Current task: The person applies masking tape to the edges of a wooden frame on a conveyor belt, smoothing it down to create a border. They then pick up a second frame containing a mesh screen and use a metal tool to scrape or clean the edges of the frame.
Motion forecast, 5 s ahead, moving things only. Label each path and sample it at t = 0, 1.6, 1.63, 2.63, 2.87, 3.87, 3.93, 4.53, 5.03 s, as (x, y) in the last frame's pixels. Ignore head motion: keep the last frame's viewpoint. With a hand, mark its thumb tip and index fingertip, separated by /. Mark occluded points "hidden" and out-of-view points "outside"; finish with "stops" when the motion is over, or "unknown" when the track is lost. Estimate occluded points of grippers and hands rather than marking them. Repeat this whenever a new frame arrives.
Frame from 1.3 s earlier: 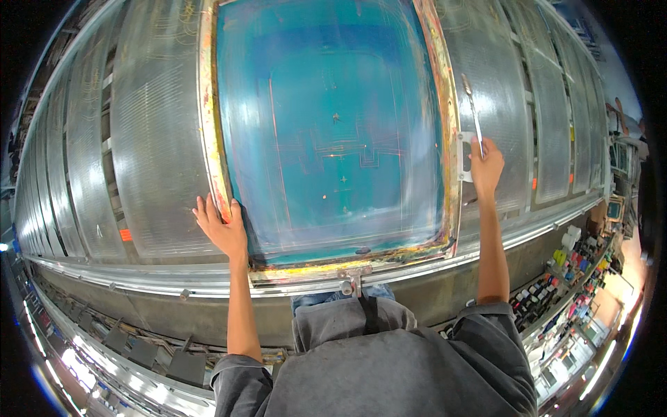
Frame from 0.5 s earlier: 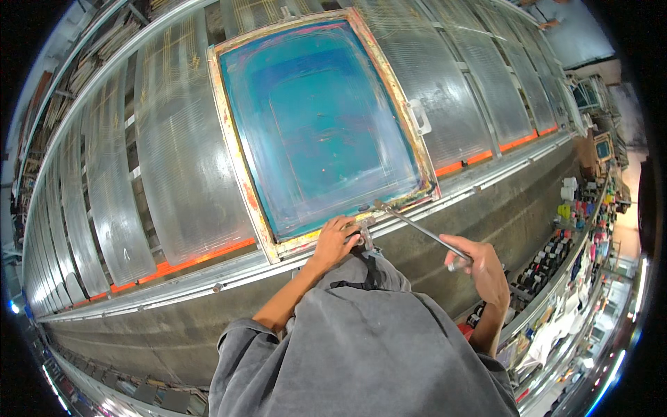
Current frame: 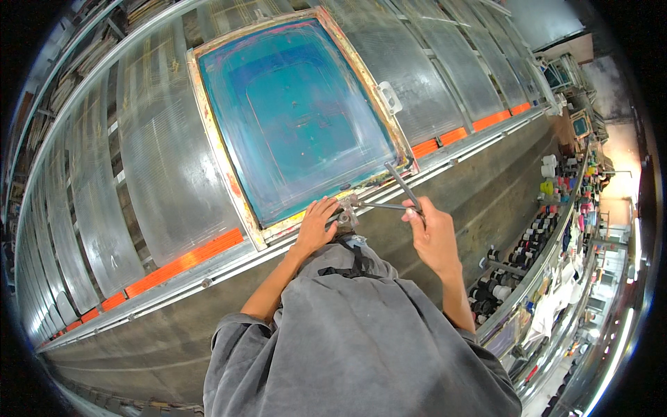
metal T-handle socket wrench: (392, 206) (384, 189) (385, 189) (359, 201) (359, 199) (359, 206) (356, 209) (362, 224) (370, 197)
left hand: (337, 224)/(339, 206) (340, 205)/(333, 205) (339, 205)/(333, 205) (335, 214)/(333, 206) stops
right hand: (413, 213)/(410, 204) (386, 184)/(394, 168) (390, 186)/(398, 170) (375, 209)/(383, 210) (375, 207)/(382, 208) (350, 216)/(350, 205) (345, 227)/(350, 221) (378, 242)/(369, 239) (380, 207)/(387, 178)

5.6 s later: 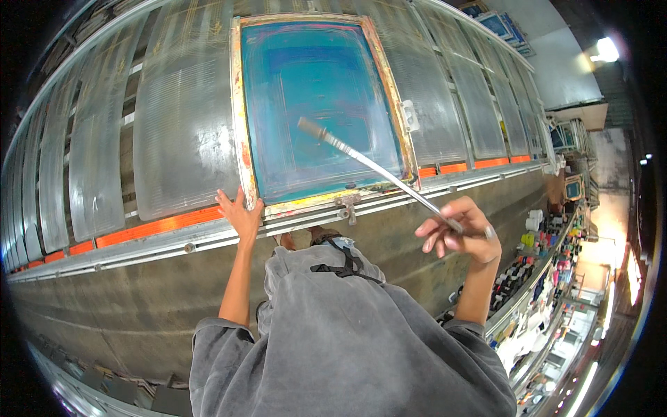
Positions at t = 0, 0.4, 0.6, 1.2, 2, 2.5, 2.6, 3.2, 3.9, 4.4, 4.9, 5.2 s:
wooden frame with blue mesh screen: (321, 106) (318, 102) (312, 100) (310, 96) (318, 102) stops
metal T-handle socket wrench: (384, 173) (351, 215) (361, 212) (409, 183) (434, 110) (427, 104) (420, 100) stops
left hand: (261, 202)/(240, 187) (256, 192)/(239, 175) (247, 180)/(234, 164) (247, 164)/(233, 145) (254, 195)/(245, 190) (243, 141)/(218, 136) (244, 131)/(219, 127) (239, 127)/(221, 126) stops
right hand: (450, 238)/(430, 215) (395, 224)/(387, 218) (420, 225)/(417, 213) (405, 194)/(384, 184) (431, 125)/(434, 144) (420, 112)/(419, 111) (415, 107)/(412, 109) (412, 108)/(406, 116) stops

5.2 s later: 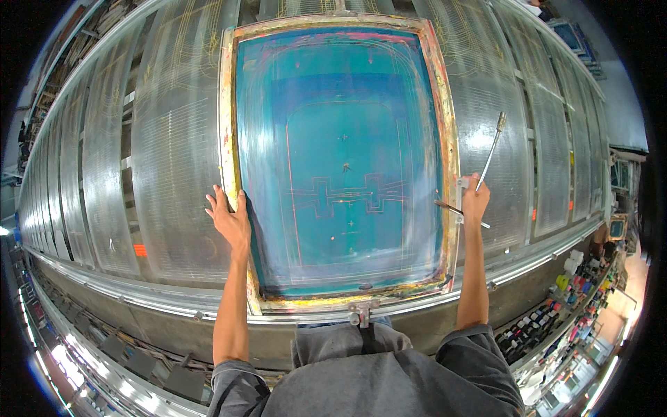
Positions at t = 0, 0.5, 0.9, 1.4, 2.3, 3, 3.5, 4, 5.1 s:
wooden frame with blue mesh screen: (342, 163) (340, 163) (341, 164) (345, 182) stops
metal T-handle socket wrench: (487, 165) (486, 164) (485, 164) (490, 163) (433, 295) (434, 285) (438, 245) (439, 254) (437, 265)
right hand: (475, 173)/(465, 180) (475, 173)/(465, 180) (474, 173)/(467, 179) (481, 181)/(479, 173) (448, 298)/(458, 297) (460, 296)/(462, 301) (437, 270)/(438, 264) (434, 285)/(443, 278) (366, 366)/(366, 365)

